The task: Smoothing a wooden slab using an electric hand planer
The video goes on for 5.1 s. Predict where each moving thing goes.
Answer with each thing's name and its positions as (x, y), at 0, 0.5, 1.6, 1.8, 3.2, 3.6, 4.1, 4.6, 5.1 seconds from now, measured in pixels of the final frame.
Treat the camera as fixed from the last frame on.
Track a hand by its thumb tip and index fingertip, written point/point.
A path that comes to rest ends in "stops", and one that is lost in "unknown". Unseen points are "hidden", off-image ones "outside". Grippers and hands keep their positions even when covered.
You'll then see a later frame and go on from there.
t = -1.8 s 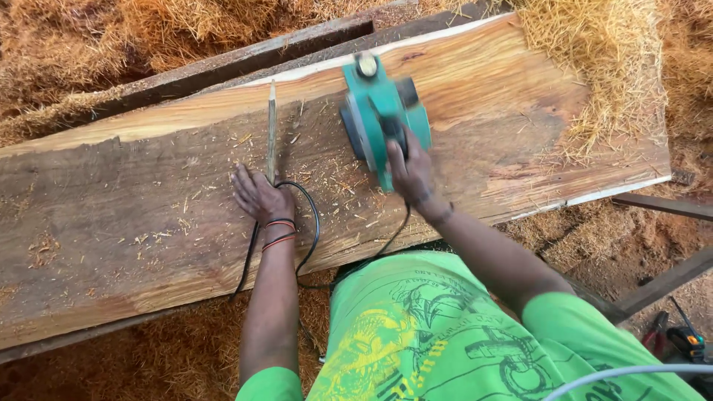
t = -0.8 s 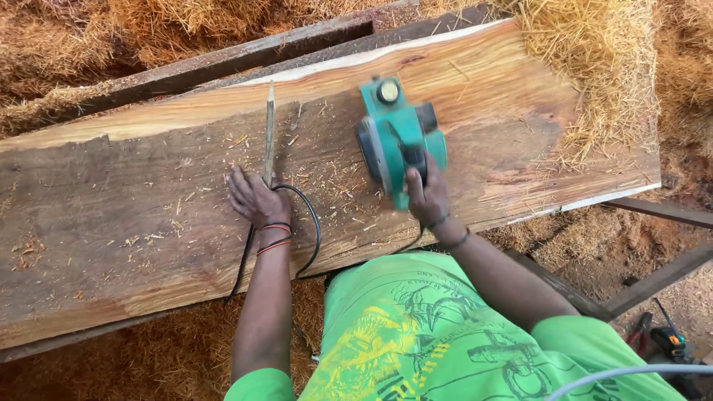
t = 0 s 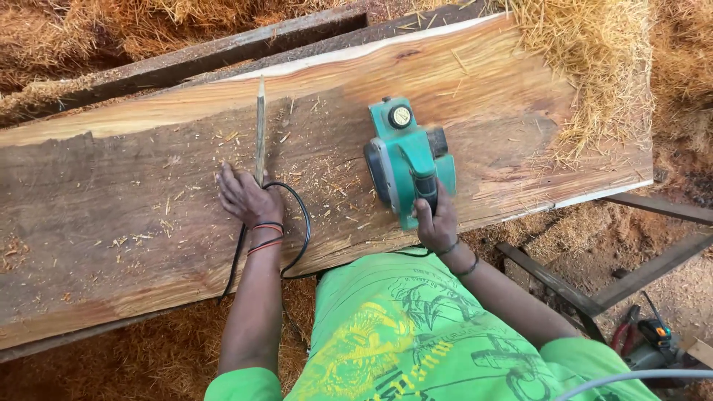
teal electric hand planer: (409, 160) (383, 58) (409, 105) (424, 157) (414, 39) (443, 155) (424, 23) (457, 152) (448, 30)
left hand: (265, 172)/(246, 174) (260, 176)/(232, 166) (264, 172)/(253, 181) (267, 172)/(254, 182) (266, 173)/(255, 182) (267, 174)/(256, 183) (267, 186)/(254, 177) (265, 174)/(257, 184) (264, 174)/(255, 185)
right hand: (417, 197)/(428, 173) (392, 75)/(402, 54) (418, 130)/(427, 106) (434, 191)/(443, 168) (421, 56)/(433, 37) (451, 190)/(464, 166) (429, 36)/(437, 13) (467, 190)/(480, 166) (444, 45)/(458, 22)

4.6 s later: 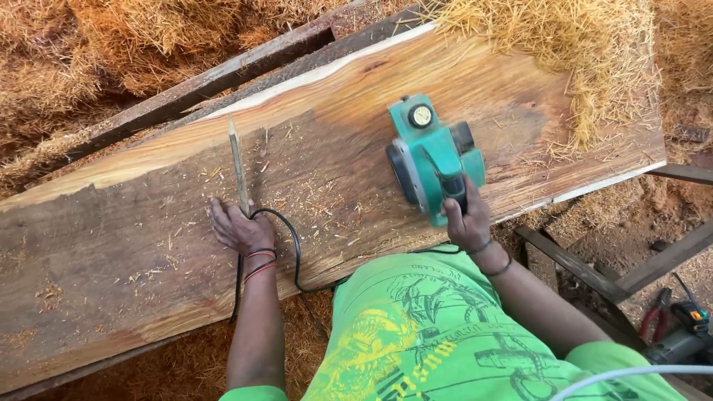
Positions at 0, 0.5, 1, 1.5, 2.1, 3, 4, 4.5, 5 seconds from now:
teal electric hand planer: (433, 159) (395, 43) (442, 150) (408, 31) (442, 106) (468, 129) (479, 124) (469, 47) (495, 123)
left hand: (250, 201)/(243, 211) (249, 202)/(241, 213) (249, 203)/(241, 213) (249, 209)/(241, 209) (246, 207)/(243, 210) (250, 204)/(240, 213) (262, 212)/(236, 205) (268, 221)/(238, 206) (267, 227)/(240, 208)
right hand: (446, 199)/(459, 170) (393, 60)/(407, 32) (451, 187)/(463, 157) (410, 55)/(421, 22) (452, 138)/(461, 107) (476, 165)/(488, 132) (485, 158)/(497, 128) (473, 59)/(480, 28) (506, 155)/(516, 125)

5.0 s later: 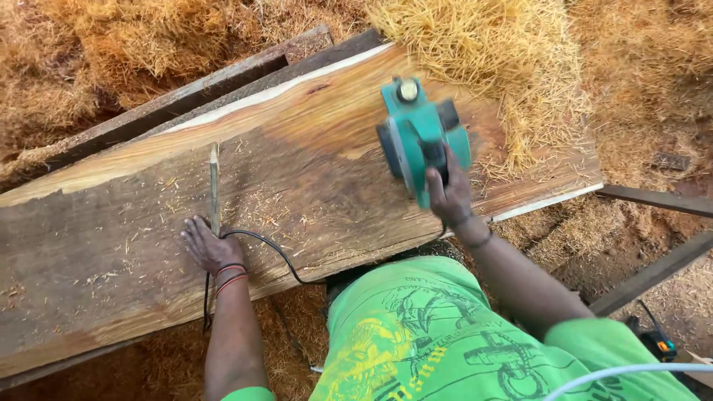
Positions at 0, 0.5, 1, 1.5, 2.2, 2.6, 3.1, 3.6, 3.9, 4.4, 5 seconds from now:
teal electric hand planer: (422, 139) (400, 59) (435, 133) (412, 49) (428, 60) (438, 77) (453, 103) (443, 79) (449, 170) (392, 43) (405, 162)
right hand: (432, 170)/(443, 142) (403, 77)/(414, 49) (441, 163)/(454, 137) (411, 59)/(426, 30) (438, 76)/(446, 53) (449, 97)/(457, 75) (467, 130)/(477, 105) (451, 96)/(458, 75) (461, 208)/(467, 183) (382, 63)/(405, 36) (408, 202)/(424, 174)

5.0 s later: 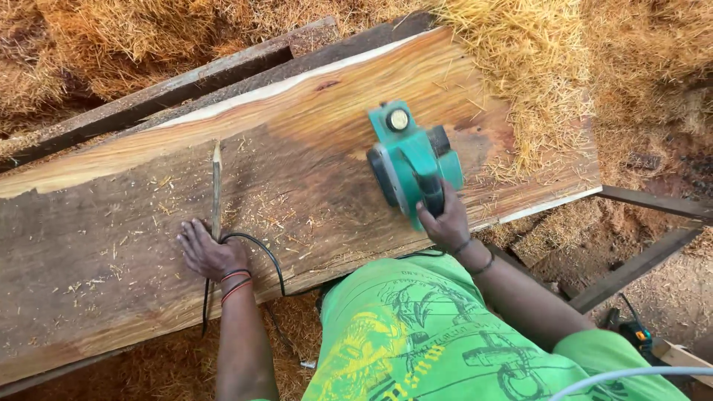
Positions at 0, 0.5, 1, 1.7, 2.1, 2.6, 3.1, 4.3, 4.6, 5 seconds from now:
teal electric hand planer: (413, 163) (369, 48) (392, 181) (352, 94) (368, 180) (321, 68) (340, 184) (270, 102) (305, 160) (295, 128)
left hand: (216, 232)/(193, 217) (227, 238)/(193, 218) (223, 237)/(196, 218) (225, 234)/(196, 218) (226, 232)/(198, 216) stops
right hand: (416, 204)/(431, 175) (366, 71)/(377, 51) (394, 224)/(411, 195) (352, 125)/(371, 92) (369, 221)/(385, 193) (322, 93)/(338, 62) (341, 224)/(354, 196) (273, 129)/(285, 96) (301, 193)/(320, 158) (293, 156)/(314, 124)

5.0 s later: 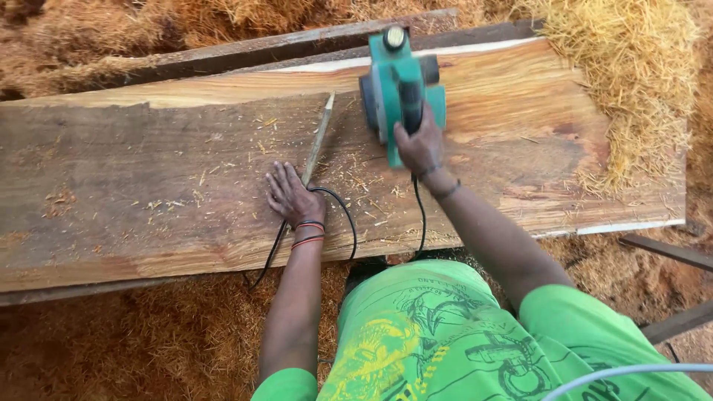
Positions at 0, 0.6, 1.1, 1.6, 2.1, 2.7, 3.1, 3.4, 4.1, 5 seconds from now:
teal electric hand planer: (402, 96) (420, 147) (408, 67) (429, 128) (429, 88) (432, 65) (450, 120) (456, 140) (463, 136) (469, 110)
right hand: (393, 122)/(421, 95) (414, 179)/(441, 154) (404, 93)/(428, 65) (424, 160)/(448, 134) (421, 115)/(447, 92) (425, 89)/(449, 67) (444, 150)/(463, 130) (450, 172)/(467, 154) (449, 168)/(476, 143) (455, 139)/(483, 115)

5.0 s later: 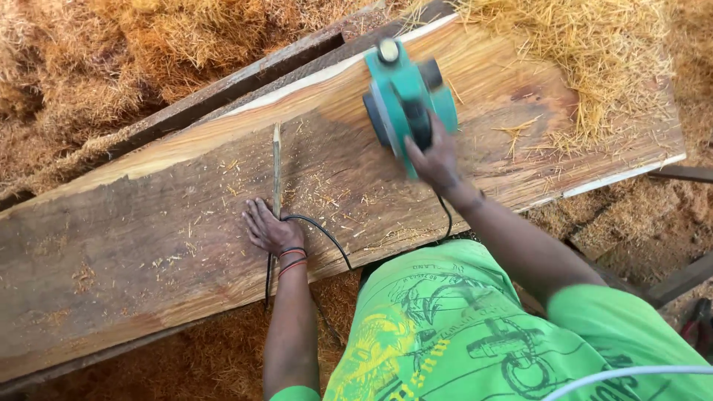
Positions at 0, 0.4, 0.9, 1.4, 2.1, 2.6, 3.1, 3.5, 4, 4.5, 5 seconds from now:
teal electric hand planer: (408, 106) (419, 118) (409, 78) (428, 109) (453, 158) (414, 28) (473, 156) (444, 62) (476, 115) (456, 46) (489, 104)
right hand: (402, 137)/(424, 106) (411, 149)/(432, 120) (404, 107)/(422, 75) (423, 138)/(440, 110) (447, 192)/(467, 163) (403, 57)/(424, 21) (468, 194)/(489, 164) (438, 88)/(459, 54) (473, 152)/(493, 121) (450, 74)/(472, 39) (484, 145)/(509, 112)

